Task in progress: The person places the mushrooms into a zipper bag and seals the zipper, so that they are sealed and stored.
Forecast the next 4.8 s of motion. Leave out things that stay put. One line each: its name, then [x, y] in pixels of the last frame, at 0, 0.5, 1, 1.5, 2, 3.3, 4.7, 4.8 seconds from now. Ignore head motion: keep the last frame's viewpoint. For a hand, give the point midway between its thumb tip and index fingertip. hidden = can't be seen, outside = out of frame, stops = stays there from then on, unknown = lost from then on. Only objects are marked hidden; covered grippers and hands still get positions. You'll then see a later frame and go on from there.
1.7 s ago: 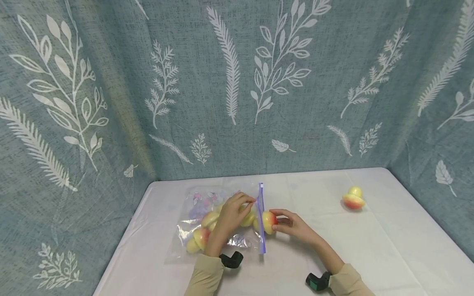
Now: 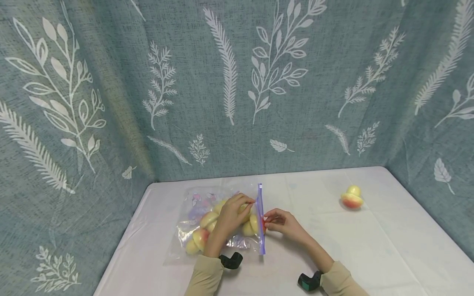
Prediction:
right hand: [256, 219] [255, 220] [255, 220] [261, 216] [269, 211] [294, 200] [327, 200] [330, 199]

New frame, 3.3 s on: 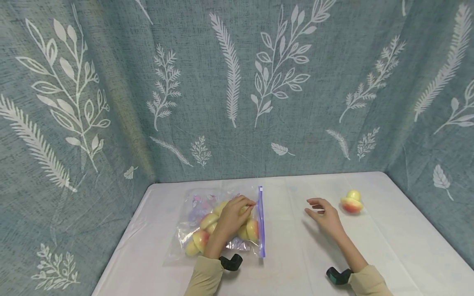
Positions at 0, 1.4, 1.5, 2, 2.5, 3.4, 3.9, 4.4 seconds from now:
right hand: [295, 203] [328, 203] [330, 202] [338, 203] [341, 203] stops

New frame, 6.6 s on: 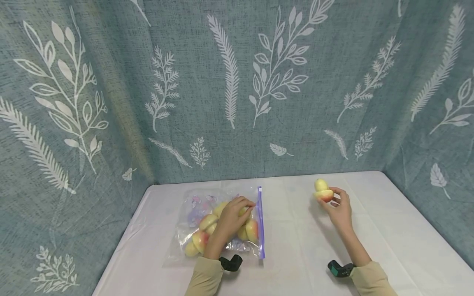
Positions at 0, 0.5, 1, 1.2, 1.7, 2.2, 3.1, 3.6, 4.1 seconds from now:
yellow and red toy mushroom: [323, 192] [315, 191] [307, 193] [305, 193] [299, 193] [293, 196] [281, 202] [276, 204] [273, 209]
right hand: [312, 193] [306, 193] [298, 195] [295, 195] [289, 195] [283, 197] [273, 202] [269, 205] [265, 208]

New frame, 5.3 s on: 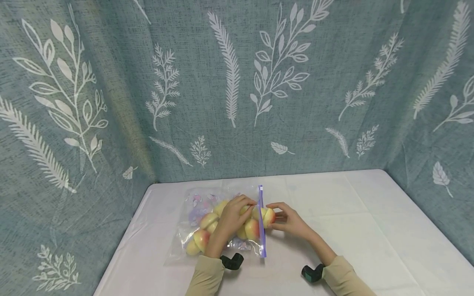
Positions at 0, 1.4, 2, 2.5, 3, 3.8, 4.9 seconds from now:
yellow and red toy mushroom: [264, 215] [258, 214] [254, 218] stops

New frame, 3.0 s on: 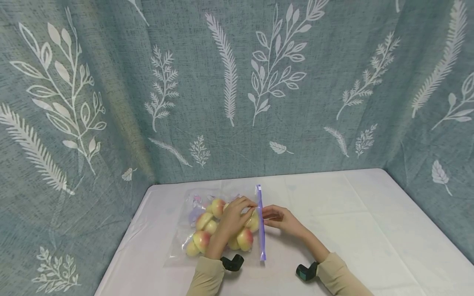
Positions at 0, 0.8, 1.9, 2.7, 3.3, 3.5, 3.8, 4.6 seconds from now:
left hand: [247, 205] [247, 206] [246, 202] [246, 192] [248, 187] stops
right hand: [253, 215] [256, 214] [259, 222] [257, 234] [257, 237] [256, 240] stops

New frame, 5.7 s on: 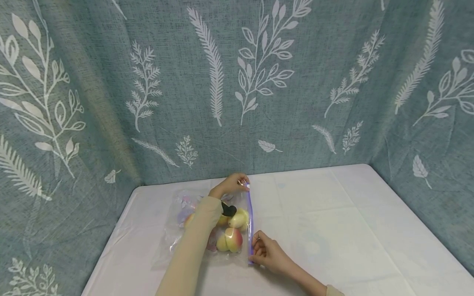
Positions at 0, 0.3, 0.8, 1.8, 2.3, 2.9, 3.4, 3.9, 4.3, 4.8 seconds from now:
right hand: [241, 248] [243, 248] [245, 248] [243, 248] [245, 240] [246, 226] [246, 220] [246, 213] [245, 206] [243, 196]

